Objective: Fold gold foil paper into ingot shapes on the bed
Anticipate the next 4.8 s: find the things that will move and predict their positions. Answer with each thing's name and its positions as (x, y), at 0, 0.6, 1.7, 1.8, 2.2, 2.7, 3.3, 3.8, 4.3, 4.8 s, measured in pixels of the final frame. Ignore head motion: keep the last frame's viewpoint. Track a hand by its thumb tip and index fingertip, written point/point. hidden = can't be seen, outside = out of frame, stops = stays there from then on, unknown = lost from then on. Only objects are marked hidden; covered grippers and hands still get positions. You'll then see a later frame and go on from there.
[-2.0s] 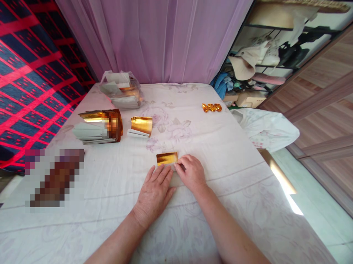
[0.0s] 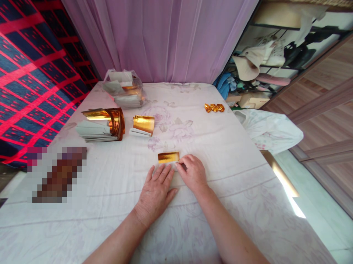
right hand: (177, 162)/(179, 166) (178, 162)/(179, 160) (177, 166)/(178, 164) (177, 167)/(178, 163) (183, 168)/(179, 165) (179, 165)/(177, 168) stops

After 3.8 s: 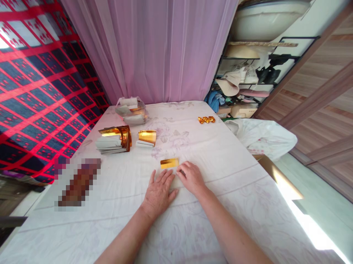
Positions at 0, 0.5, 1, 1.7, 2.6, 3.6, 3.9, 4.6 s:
left hand: (176, 188)/(175, 176) (169, 191)/(167, 178) (164, 188)/(161, 179) (170, 191)/(169, 175) stops
right hand: (178, 171)/(178, 173) (179, 172)/(178, 173) (178, 171)/(178, 173) (179, 171)/(178, 172) (183, 169)/(183, 169) (179, 171)/(179, 166) (177, 167)/(180, 166) (182, 165)/(181, 165)

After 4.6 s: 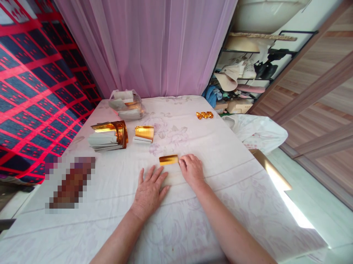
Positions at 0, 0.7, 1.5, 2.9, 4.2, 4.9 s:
gold foil paper sheet: (169, 163) (169, 163) (169, 163) (170, 164) (167, 176) (171, 176)
left hand: (169, 186)/(167, 174) (168, 185)/(167, 174) (168, 186)/(167, 174) (157, 178)/(156, 164) (158, 172)/(159, 168) (172, 166)/(175, 164)
right hand: (181, 161)/(180, 161) (178, 167)/(178, 163) (179, 164)/(179, 165) (181, 161)/(183, 163) (176, 168)/(174, 165) (179, 171)/(178, 170)

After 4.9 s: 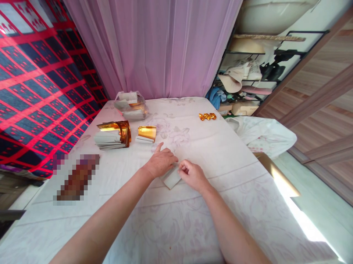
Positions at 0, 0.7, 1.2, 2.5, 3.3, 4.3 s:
left hand: (173, 166)/(176, 164) (171, 188)/(170, 177) (172, 193)/(170, 177) (159, 177)/(160, 168) (168, 190)/(170, 178) (169, 191)/(169, 179)
right hand: (180, 171)/(179, 170) (186, 180)/(175, 173) (184, 176)/(173, 172) (176, 174)/(178, 180) stops

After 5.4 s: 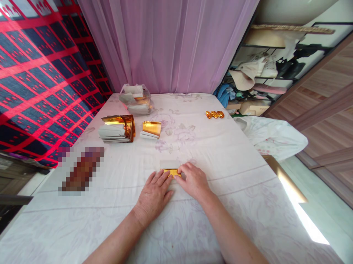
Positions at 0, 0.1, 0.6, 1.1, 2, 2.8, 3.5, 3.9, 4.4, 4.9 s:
left hand: (172, 190)/(173, 176) (172, 191)/(172, 176) (172, 192)/(173, 177) (177, 193)/(176, 177) (172, 195)/(171, 180) (165, 193)/(165, 181) (160, 188)/(160, 182) (175, 196)/(173, 177) stops
right hand: (177, 175)/(179, 174) (176, 176)/(179, 174) (184, 176)/(179, 175) (180, 170)/(179, 173) (177, 169)/(179, 171) (172, 176)/(179, 172) (181, 175)/(179, 171) (181, 174)/(179, 171) (177, 181)/(173, 169) (178, 180)/(177, 168)

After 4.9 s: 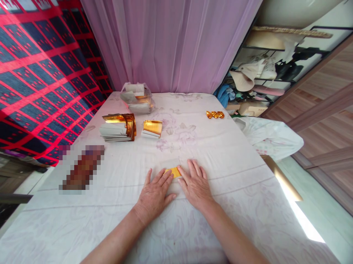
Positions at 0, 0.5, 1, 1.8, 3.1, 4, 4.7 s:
left hand: (176, 194)/(174, 177) (176, 193)/(174, 176) (176, 193)/(175, 175) (166, 194)/(168, 176) (165, 180)/(167, 178) (163, 177)/(165, 178) (164, 176)/(164, 177)
right hand: (179, 178)/(178, 167) (180, 178)/(180, 166) (177, 185)/(174, 170) (181, 180)/(183, 166) (173, 178)/(171, 180) (174, 175)/(174, 179) (174, 174)/(175, 178)

